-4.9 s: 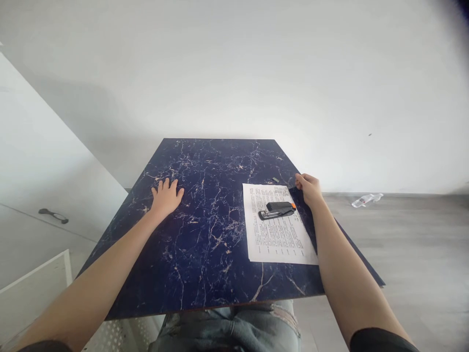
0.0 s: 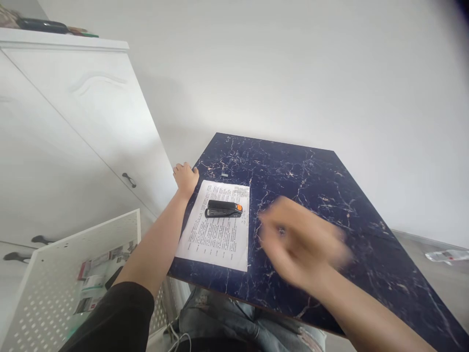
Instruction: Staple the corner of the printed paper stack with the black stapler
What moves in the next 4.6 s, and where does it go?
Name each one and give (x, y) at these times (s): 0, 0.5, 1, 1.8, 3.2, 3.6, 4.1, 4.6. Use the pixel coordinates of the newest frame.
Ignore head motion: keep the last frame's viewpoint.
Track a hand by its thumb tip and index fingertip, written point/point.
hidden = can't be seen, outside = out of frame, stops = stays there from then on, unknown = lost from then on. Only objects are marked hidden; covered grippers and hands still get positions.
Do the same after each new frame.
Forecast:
black stapler with orange button: (224, 209) (226, 215) (302, 209) (295, 214) (289, 214) stops
printed paper stack: (217, 225) (223, 235) (239, 246) (242, 250) (243, 248) stops
left hand: (195, 168)/(189, 169) (233, 181)/(233, 185) (252, 198)/(251, 195) stops
right hand: (241, 210)/(235, 205) (234, 220)/(237, 215) (308, 208)/(304, 202) (294, 209)/(285, 197) (292, 210)/(280, 198) (297, 213)/(280, 200) (293, 210)/(283, 196) (292, 210)/(280, 198)

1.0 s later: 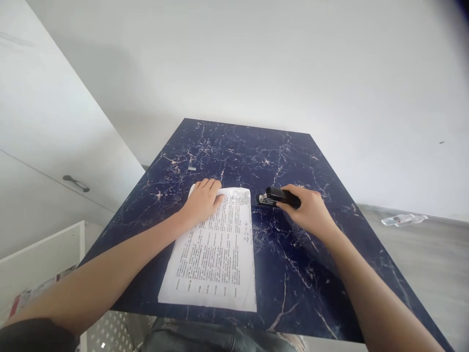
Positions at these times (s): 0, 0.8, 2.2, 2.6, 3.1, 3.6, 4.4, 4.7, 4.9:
black stapler with orange button: (278, 198) (271, 205) (266, 205) (264, 206) (267, 204) (266, 205) (261, 204) (267, 202) (272, 198)
right hand: (281, 201)/(278, 194) (267, 203)/(256, 190) (265, 204)/(252, 192) (270, 207)/(253, 193) (266, 204)/(255, 190) (265, 204)/(252, 191) (270, 212)/(247, 195) (274, 205)/(260, 190) (279, 201)/(268, 187)

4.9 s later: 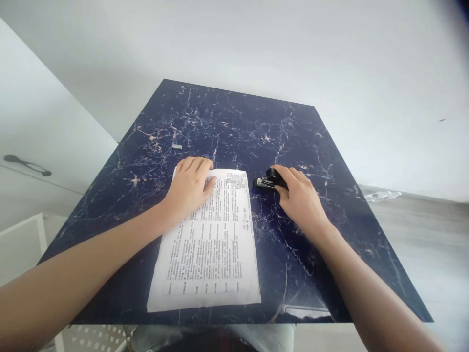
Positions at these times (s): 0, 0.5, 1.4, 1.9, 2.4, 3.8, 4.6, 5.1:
black stapler with orange button: (270, 181) (287, 169) (240, 193) (243, 192) (243, 191) (241, 193) (257, 183) (236, 200)
printed paper stack: (208, 238) (228, 230) (243, 235) stops
left hand: (212, 175)/(215, 170) (233, 213)/(233, 182) (231, 214)/(234, 172) (229, 211)/(233, 183) (228, 210)/(234, 183) (206, 161)/(218, 166) (208, 162)/(218, 163) (174, 150)/(178, 141)
right hand: (282, 185)/(270, 169) (290, 178)/(290, 168) (249, 198)/(247, 186) unknown

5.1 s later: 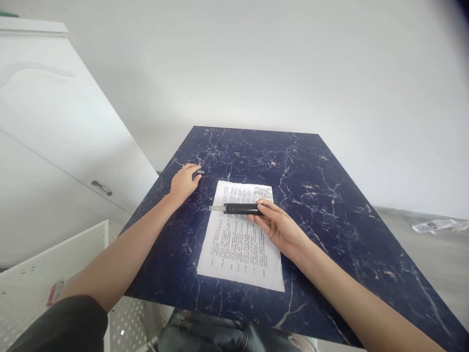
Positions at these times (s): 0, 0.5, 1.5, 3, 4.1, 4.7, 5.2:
black stapler with orange button: (242, 208) (246, 204) (250, 203) stops
small strip of staples: (200, 172) (204, 172) hidden (225, 203) (226, 204) (226, 204) hidden
left hand: (199, 174)/(202, 168) (204, 174)/(206, 173) (241, 205)/(241, 209) (226, 205)/(227, 201) (228, 207)/(229, 203) (227, 207)/(229, 204) (218, 209)/(229, 202)
right hand: (259, 205)/(259, 203) (259, 201)/(258, 198) (243, 229)/(231, 224) (277, 194)/(272, 196) (275, 197)/(270, 199) (274, 198)/(268, 201) (264, 207)/(262, 190)

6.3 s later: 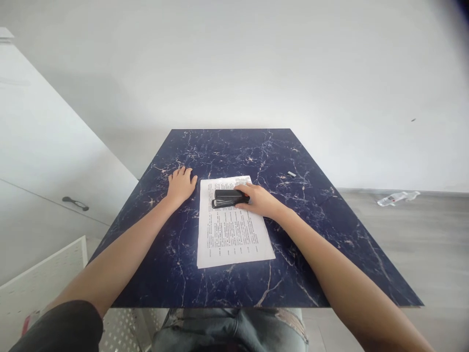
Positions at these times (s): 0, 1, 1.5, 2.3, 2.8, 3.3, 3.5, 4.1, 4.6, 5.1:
black stapler with orange button: (229, 198) (282, 198) (282, 198) (235, 208) (180, 200) (186, 200) (185, 200) (186, 200) (182, 200) (228, 210)
printed paper stack: (231, 222) (283, 221) (283, 221) (235, 235) (180, 227) (177, 225) (175, 225) (176, 226) (176, 226) (225, 239)
small strip of staples: (292, 174) (292, 174) (291, 174) (242, 179) (193, 173) stops
left hand: (195, 176)/(192, 170) (194, 177)/(191, 170) (191, 175)/(190, 171) (155, 172)/(151, 168) (153, 173)/(151, 169) (154, 173)/(152, 169) (154, 172)/(152, 169) (154, 172)/(151, 169) (154, 173)/(151, 169) (154, 169)/(155, 165)
right hand: (238, 205)/(233, 193) (326, 165)/(323, 179) (307, 176)/(295, 175) (237, 217)/(227, 197) (180, 210)/(174, 194) (183, 212)/(180, 198) (184, 214)/(181, 196) (234, 182)/(242, 187) (184, 210)/(185, 199) (228, 217)/(225, 208)

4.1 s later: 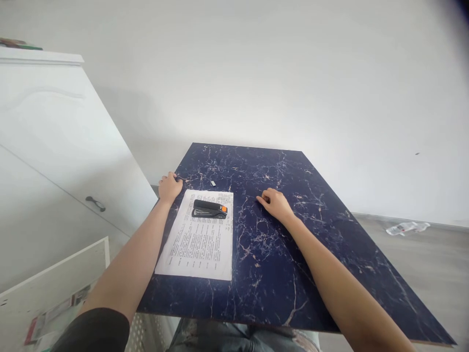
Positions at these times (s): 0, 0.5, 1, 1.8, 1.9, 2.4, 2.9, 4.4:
black stapler with orange button: (210, 209) (206, 209) (251, 223) (291, 208) (289, 209) (286, 209) (276, 207) (271, 206)
printed paper stack: (201, 234) (201, 234) (250, 252) (251, 246) (250, 245) (250, 244) (248, 246) (249, 247)
left hand: (179, 180)/(176, 177) (179, 181)/(176, 177) (182, 177)/(182, 174) (241, 203)/(241, 201) stops
right hand: (257, 196)/(264, 202) (209, 219)/(210, 209) (253, 230)/(249, 221) (295, 211)/(288, 207) (292, 211)/(284, 207) (288, 211)/(278, 205) (278, 209)/(266, 198) (272, 200)/(264, 202)

